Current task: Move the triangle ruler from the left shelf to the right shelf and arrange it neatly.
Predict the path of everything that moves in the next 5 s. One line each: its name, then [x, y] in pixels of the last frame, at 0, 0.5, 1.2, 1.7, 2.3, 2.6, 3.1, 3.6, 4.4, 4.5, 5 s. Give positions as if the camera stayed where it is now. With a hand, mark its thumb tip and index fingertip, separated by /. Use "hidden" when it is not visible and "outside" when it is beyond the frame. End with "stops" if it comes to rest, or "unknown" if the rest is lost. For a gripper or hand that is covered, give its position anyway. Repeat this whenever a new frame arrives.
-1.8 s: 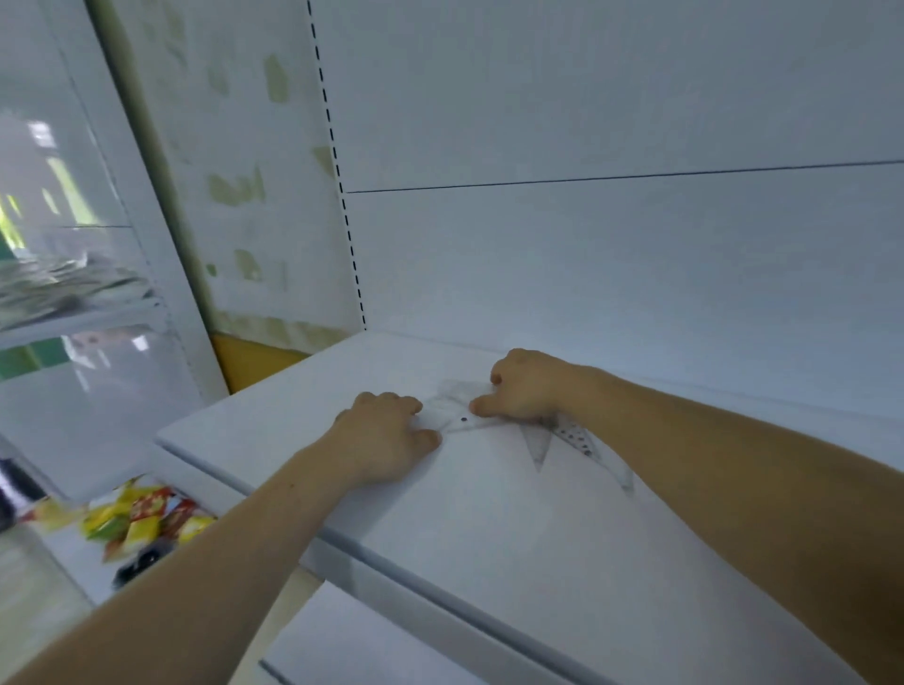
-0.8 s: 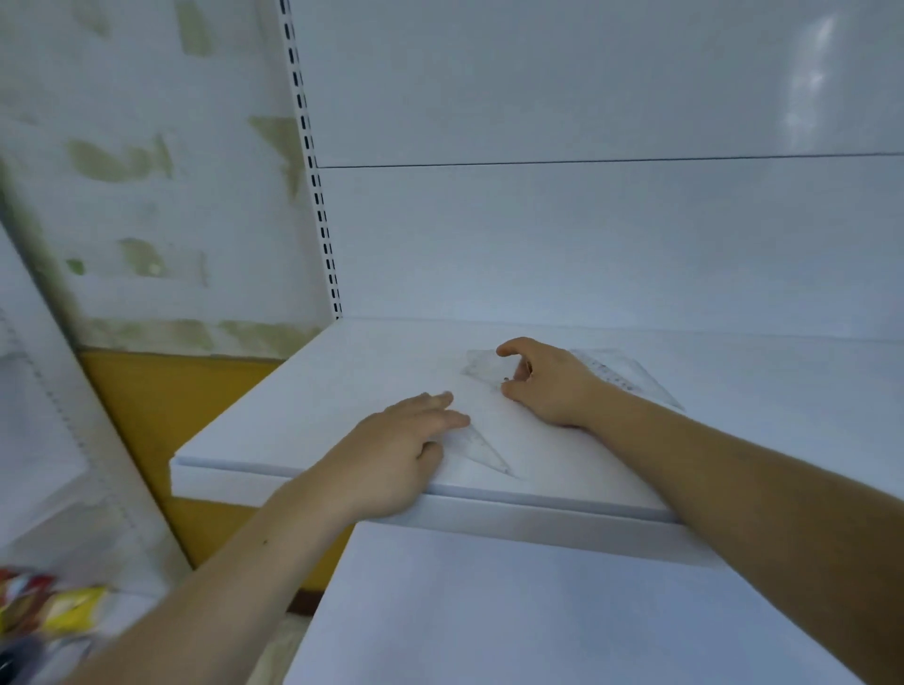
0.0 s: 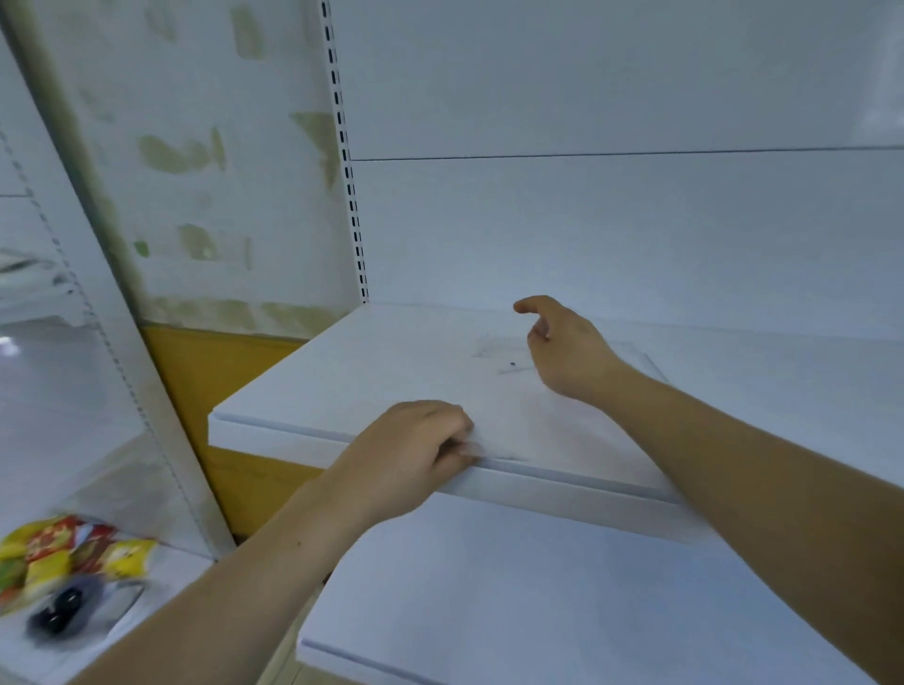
clear plastic triangle ruler: [473, 451] [574, 434] outside outside outside outside outside outside outside outside hidden
clear plastic triangle ruler: [514, 336] [670, 377] hidden outside outside outside outside outside hidden hidden hidden
left hand: [481, 444]/[451, 448] [575, 432]/[574, 396] outside outside outside outside outside outside outside outside [888, 487]/[819, 418]
right hand: [541, 327]/[516, 300] [666, 390]/[698, 324] unknown

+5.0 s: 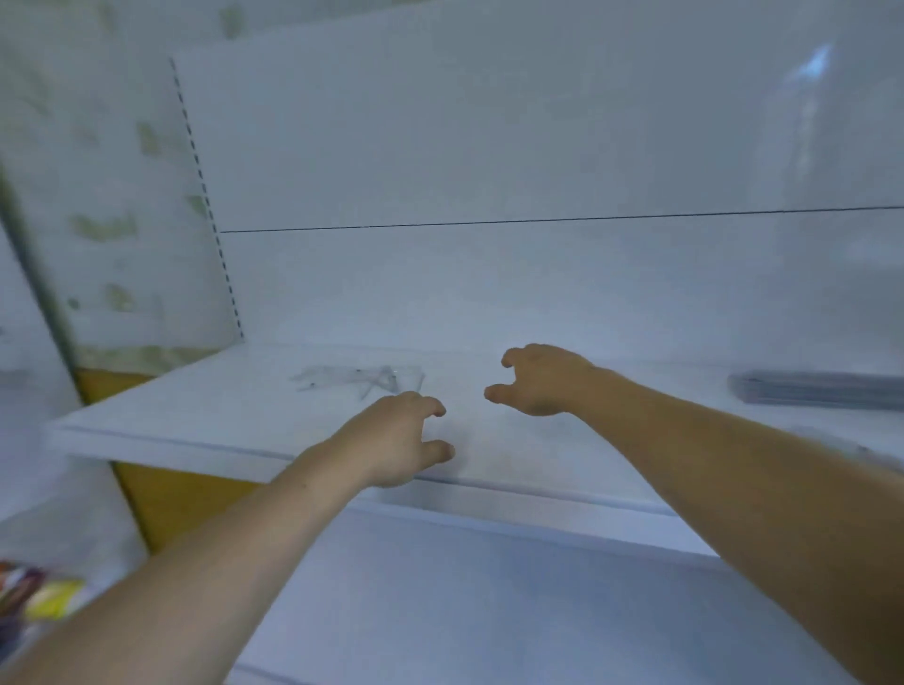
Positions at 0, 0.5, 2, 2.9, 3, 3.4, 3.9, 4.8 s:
clear plastic triangle ruler: [322, 377] [307, 368] [271, 336] outside outside outside outside [870, 449]
clear plastic triangle ruler: [379, 377] [352, 367] [292, 337] outside hidden outside outside outside
left hand: [456, 444]/[448, 404] [313, 399]/[307, 380] [289, 348]/[289, 305] outside/[871, 683] outside outside outside [893, 457]/[858, 392]
right hand: [484, 387]/[504, 357] [353, 377]/[383, 357] [332, 358]/[361, 309] outside unknown

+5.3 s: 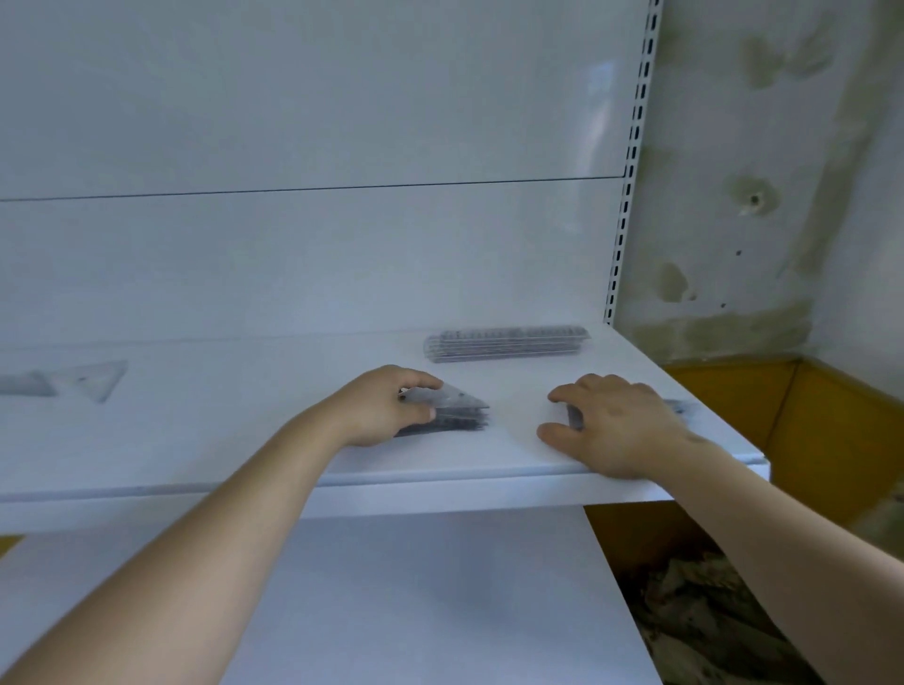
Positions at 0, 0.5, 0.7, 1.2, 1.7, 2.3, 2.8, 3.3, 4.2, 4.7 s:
clear plastic triangle ruler: [582, 411] [601, 429] hidden hidden hidden hidden hidden hidden hidden hidden
clear triangle ruler with bold numbers: [25, 384] [25, 384] [25, 384] [25, 384] [2, 381] outside outside outside outside outside
left hand: [435, 409]/[442, 381] [400, 417]/[392, 377] [311, 429]/[311, 385] outside outside outside outside outside outside outside
right hand: [536, 418]/[545, 387] [483, 402]/[497, 351] [378, 384]/[401, 337] [51, 391]/[109, 358] [20, 379]/[69, 363] outside outside outside outside outside

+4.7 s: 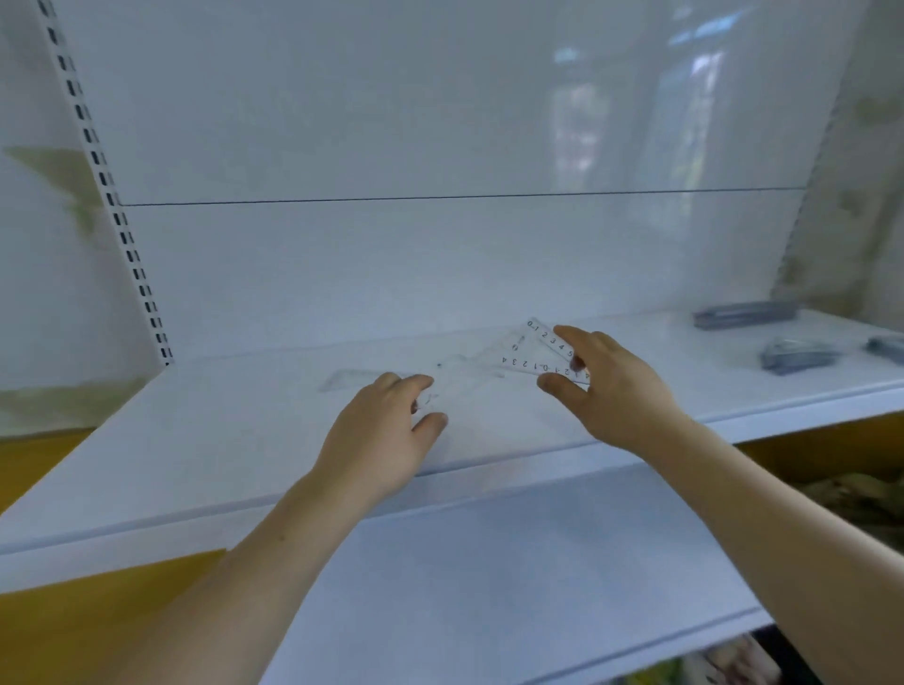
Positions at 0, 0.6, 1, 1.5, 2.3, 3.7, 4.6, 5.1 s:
clear straight ruler: [455, 381] [895, 381] [894, 345] [837, 310] [822, 306] [773, 305] [751, 310] [751, 310]
clear triangle ruler with bold numbers: [537, 353] outside outside outside outside outside hidden hidden
left hand: [444, 399]/[434, 361] [870, 401]/[830, 371] [877, 360]/[845, 342] [838, 319]/[809, 305] [814, 322]/[781, 309] [760, 317]/[728, 303] [645, 394]/[599, 366] [462, 419]/[426, 393]
right hand: [541, 369]/[554, 322] outside outside outside/[896, 323] [903, 356]/[844, 334] outside/[847, 321] [650, 335]/[611, 320] [464, 376]/[454, 350]

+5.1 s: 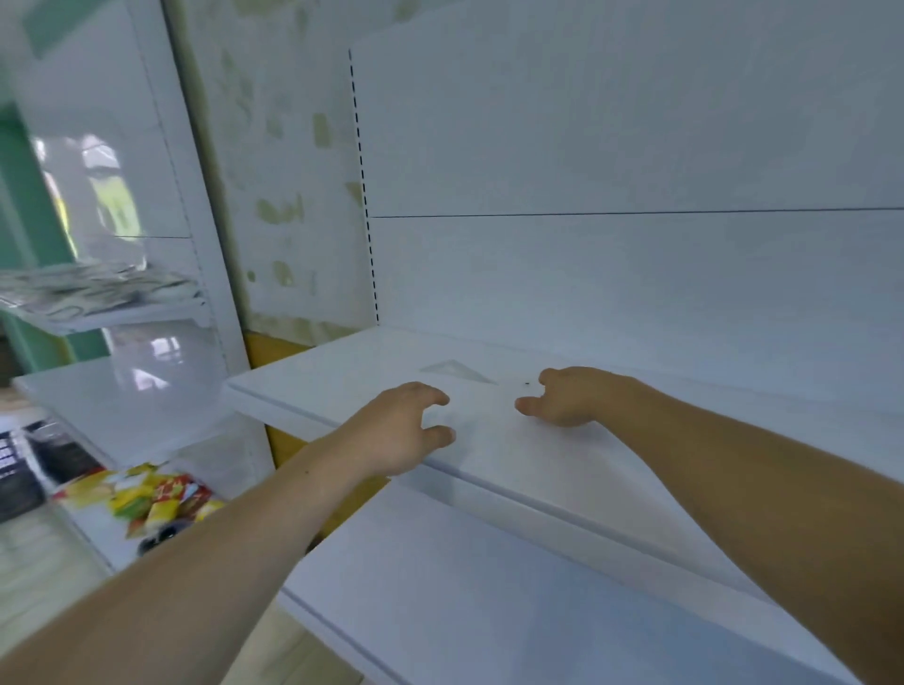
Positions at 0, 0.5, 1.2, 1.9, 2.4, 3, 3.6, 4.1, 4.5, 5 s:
clear triangle ruler with fine markings: [455, 371] [452, 369] [341, 408] [321, 404] [314, 386] [487, 461] outside outside outside outside
clear plastic triangle ruler: [534, 391] [499, 381] [407, 417] [383, 424] [402, 405] [664, 516] hidden hidden outside outside
left hand: [455, 427]/[449, 394] [445, 384]/[445, 354] [322, 399]/[346, 389] [306, 415]/[326, 382] [303, 398]/[318, 359] [473, 481]/[492, 404] outside outside outside outside
right hand: [515, 398]/[542, 374] [495, 372]/[500, 374] [386, 405]/[399, 409] [360, 421]/[371, 419] [371, 410]/[389, 391] [606, 534]/[689, 445] unknown

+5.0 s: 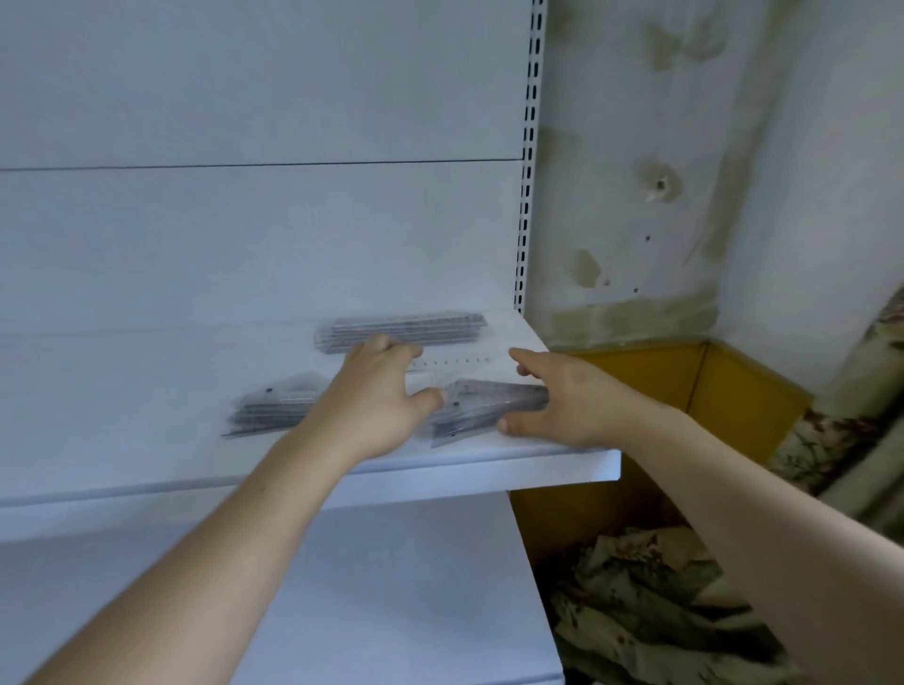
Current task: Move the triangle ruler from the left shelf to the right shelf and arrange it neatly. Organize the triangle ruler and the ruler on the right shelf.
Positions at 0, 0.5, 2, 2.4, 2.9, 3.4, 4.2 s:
clear triangle ruler with fine markings: [444, 370] [507, 392] [469, 395] [479, 398] [473, 396] [478, 396] [494, 397]
clear plastic triangle ruler: [483, 400] [521, 398] hidden hidden hidden hidden hidden
stack of clear triangle rulers: [483, 411] [517, 403] [477, 406] [485, 408] [479, 408] [484, 408] [501, 407]
left hand: [444, 385]/[419, 337] [504, 409]/[492, 365] [466, 425]/[445, 373] [464, 419]/[453, 381] [463, 410]/[451, 392] [460, 430]/[454, 377] [503, 428]/[483, 352]
right hand: [492, 420]/[504, 341] [512, 419]/[532, 357] [503, 419]/[488, 386] [515, 429]/[501, 396] [479, 420]/[480, 389] [516, 440]/[509, 397] [536, 437]/[525, 395]

